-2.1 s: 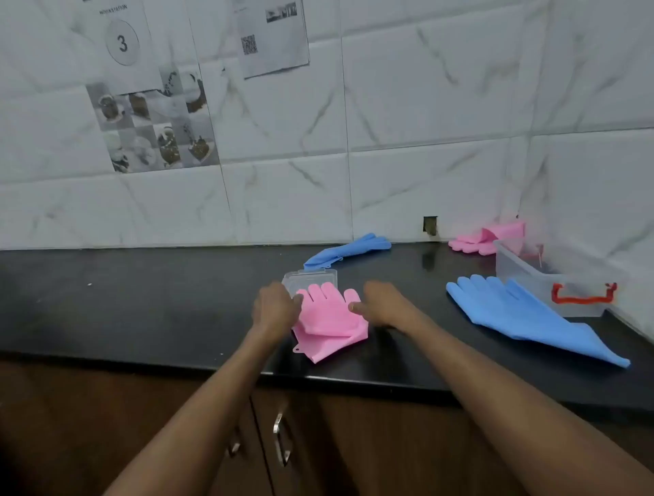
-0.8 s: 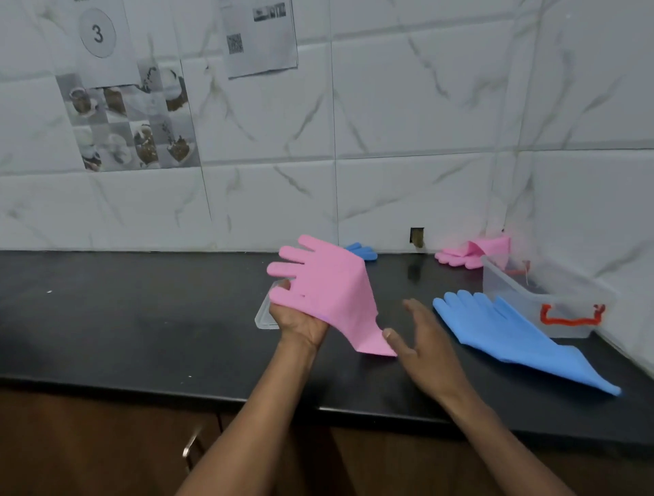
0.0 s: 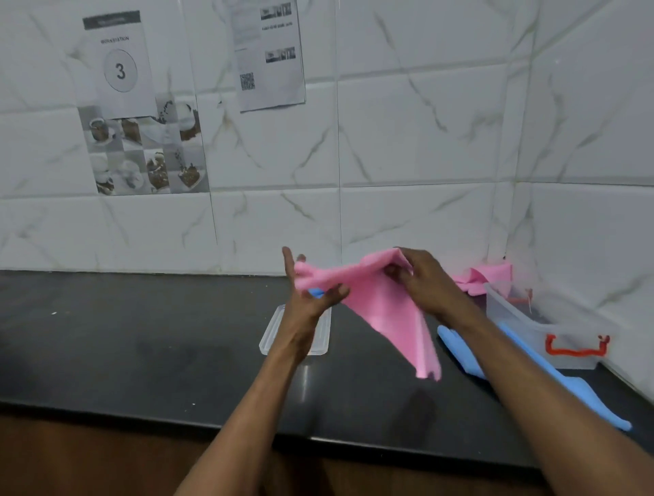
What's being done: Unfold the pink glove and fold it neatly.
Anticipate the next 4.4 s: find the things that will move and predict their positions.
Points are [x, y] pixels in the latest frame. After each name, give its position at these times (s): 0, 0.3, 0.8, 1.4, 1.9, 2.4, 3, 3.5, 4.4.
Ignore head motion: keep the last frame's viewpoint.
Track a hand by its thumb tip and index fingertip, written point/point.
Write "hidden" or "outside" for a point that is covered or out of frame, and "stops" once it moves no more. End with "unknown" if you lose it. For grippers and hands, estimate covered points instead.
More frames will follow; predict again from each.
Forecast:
pink rubber glove: [380, 291] [386, 323] [380, 380] [371, 380] [375, 381] [381, 384] [383, 390] stops
pink rubber glove: [484, 278] [484, 278] [484, 278] [484, 278] [484, 278] [484, 278] [484, 278] [479, 275] [403, 289]
left hand: [346, 282]/[297, 249] [329, 320]/[325, 319] [299, 365]/[295, 374] [303, 336]/[300, 362] [301, 354]/[298, 348] [312, 362]/[315, 356] [315, 363]/[319, 363] [332, 381]/[300, 385] [302, 330]/[301, 351]
right hand: [392, 268]/[376, 267] [382, 322]/[384, 318] [429, 357]/[432, 355] [399, 373]/[395, 362] [456, 405]/[463, 392] [465, 416]/[461, 409] [442, 298]/[443, 296] [461, 284]/[473, 281] [429, 225]/[412, 226]

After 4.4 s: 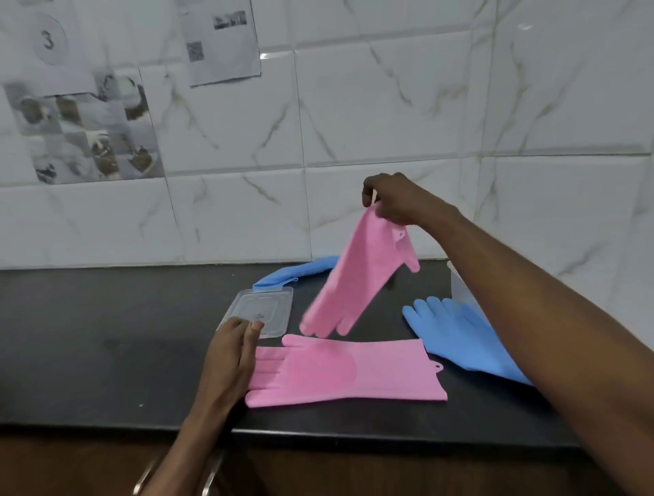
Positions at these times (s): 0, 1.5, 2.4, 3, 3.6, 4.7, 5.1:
pink rubber glove: [347, 371] [347, 371] [347, 371] [347, 371] [347, 371] [347, 371] [365, 394]
pink rubber glove: [360, 271] [296, 214] [357, 298] [333, 330] [341, 366] [340, 362] [331, 357]
left hand: [254, 320]/[257, 341] [287, 324]/[368, 346] [304, 284]/[307, 269] [263, 321]/[262, 320] [277, 343]/[269, 344] [333, 394]/[335, 377] [356, 400]/[362, 387]
right hand: [387, 203]/[370, 205] [319, 145]/[307, 131] [417, 305]/[409, 295] [399, 315]/[407, 318] [420, 344]/[430, 363] [411, 367]/[439, 379] [407, 366]/[426, 350]

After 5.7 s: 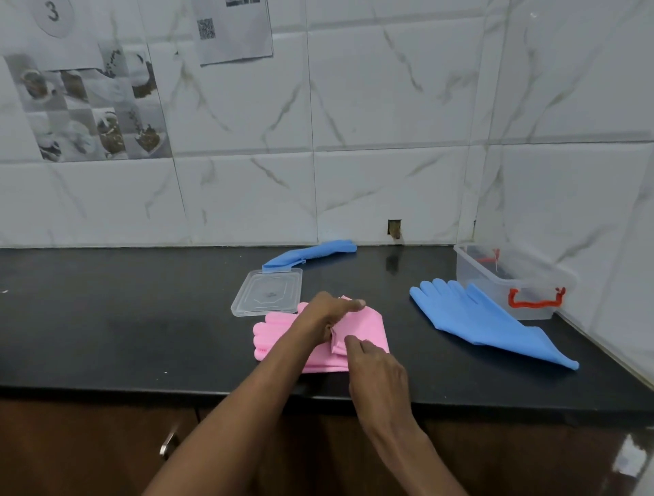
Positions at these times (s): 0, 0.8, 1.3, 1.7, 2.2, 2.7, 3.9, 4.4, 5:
pink rubber glove: [322, 367] [333, 365] [340, 367] [363, 366] [370, 361] [357, 358] [354, 375] [315, 344] [239, 356]
pink rubber glove: [353, 330] [344, 338] [357, 336] [361, 336] [364, 327] [382, 329] [353, 340] [316, 308] [244, 324]
left hand: [366, 302]/[337, 306] [349, 301]/[345, 300] [338, 312]/[337, 302] [331, 328]/[333, 325] [361, 326]/[356, 335] [400, 366]/[419, 347] [334, 320]/[318, 322] [293, 289]/[280, 306] [253, 323]/[243, 326]
right hand: [343, 369]/[340, 332] [380, 340]/[383, 314] [373, 368]/[355, 341] [380, 331]/[398, 348] [378, 327]/[396, 330] [428, 304]/[429, 300] [363, 332]/[383, 332] [322, 309]/[335, 300] [256, 330]/[272, 307]

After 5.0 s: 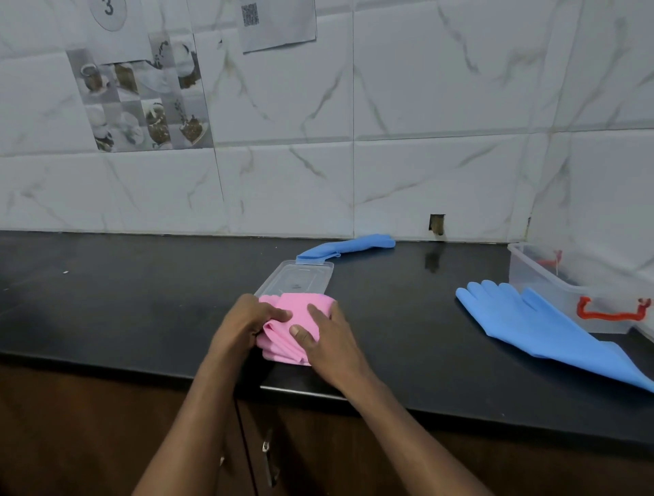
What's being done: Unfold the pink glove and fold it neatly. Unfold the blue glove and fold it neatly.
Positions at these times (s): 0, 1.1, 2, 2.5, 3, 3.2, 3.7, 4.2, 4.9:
blue rubber glove: [547, 332] [547, 332] [547, 332] [578, 337] [518, 290] [477, 288] [454, 289] [453, 327] [467, 302]
left hand: [291, 316]/[280, 319] [283, 290]/[283, 299] [310, 313]/[304, 288] [337, 344]/[335, 308] [352, 330]/[337, 297] [400, 293]/[391, 284] [415, 266]/[420, 263] [379, 329]/[391, 333] [373, 289]/[371, 289]
right hand: [295, 325]/[310, 302] [276, 354]/[286, 319] [347, 334]/[339, 313] [479, 336]/[505, 324] [522, 246]/[533, 269] [475, 239]/[460, 251] [437, 287]/[427, 260] [539, 317]/[516, 309] [544, 277]/[555, 266]

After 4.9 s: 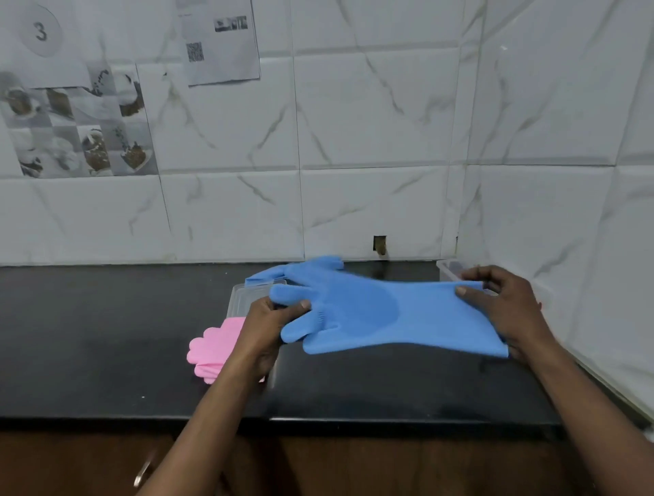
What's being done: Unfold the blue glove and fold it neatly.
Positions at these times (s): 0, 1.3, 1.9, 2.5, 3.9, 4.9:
blue rubber glove: [388, 315] [360, 362] stops
blue rubber glove: [274, 273] [274, 273] [274, 273] [296, 258] [424, 341] [430, 337]
left hand: [312, 309]/[311, 309] [360, 354]/[349, 327] [354, 326]/[348, 324] [351, 335]/[345, 331] [369, 309]/[349, 270] [362, 295]/[366, 307]
right hand: [455, 289]/[463, 279] [381, 361]/[383, 335] [373, 309]/[370, 290] [322, 274]/[314, 276] [410, 331]/[395, 324] [380, 248]/[390, 269]

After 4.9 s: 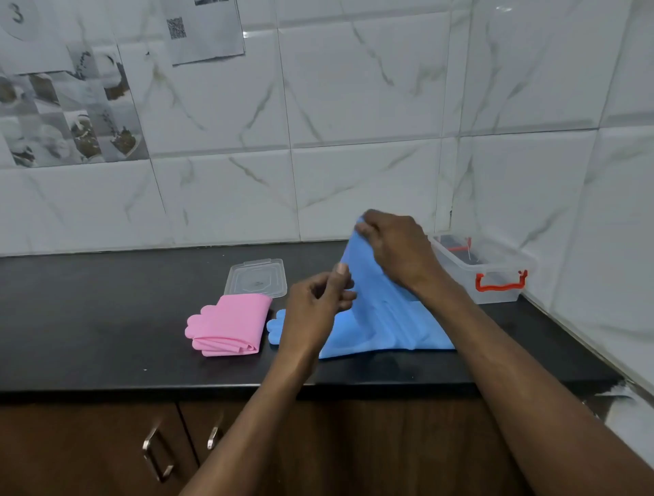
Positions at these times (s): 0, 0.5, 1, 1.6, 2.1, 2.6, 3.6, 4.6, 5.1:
blue rubber glove: [347, 337] [347, 337] [347, 337] [347, 337] [347, 337] [347, 337] [347, 337] [345, 350] [338, 353]
blue rubber glove: [380, 286] [343, 289] [349, 262] [354, 187] [359, 288] [360, 322] [368, 323] [348, 327] [338, 324]
left hand: [345, 265]/[351, 278] [327, 254]/[344, 258] [325, 230]/[335, 213] [303, 275]/[310, 280] [294, 277]/[295, 268] [294, 297]/[280, 300] [328, 284]/[330, 286] [374, 254]/[374, 294] [366, 296]/[356, 296]
right hand: [363, 221]/[373, 240] [376, 265]/[350, 267] [366, 156]/[377, 202] [362, 98]/[367, 91] [425, 251]/[432, 253] [420, 293]/[428, 298] [436, 312]/[446, 310] [388, 313]/[389, 304] [365, 338]/[364, 323]

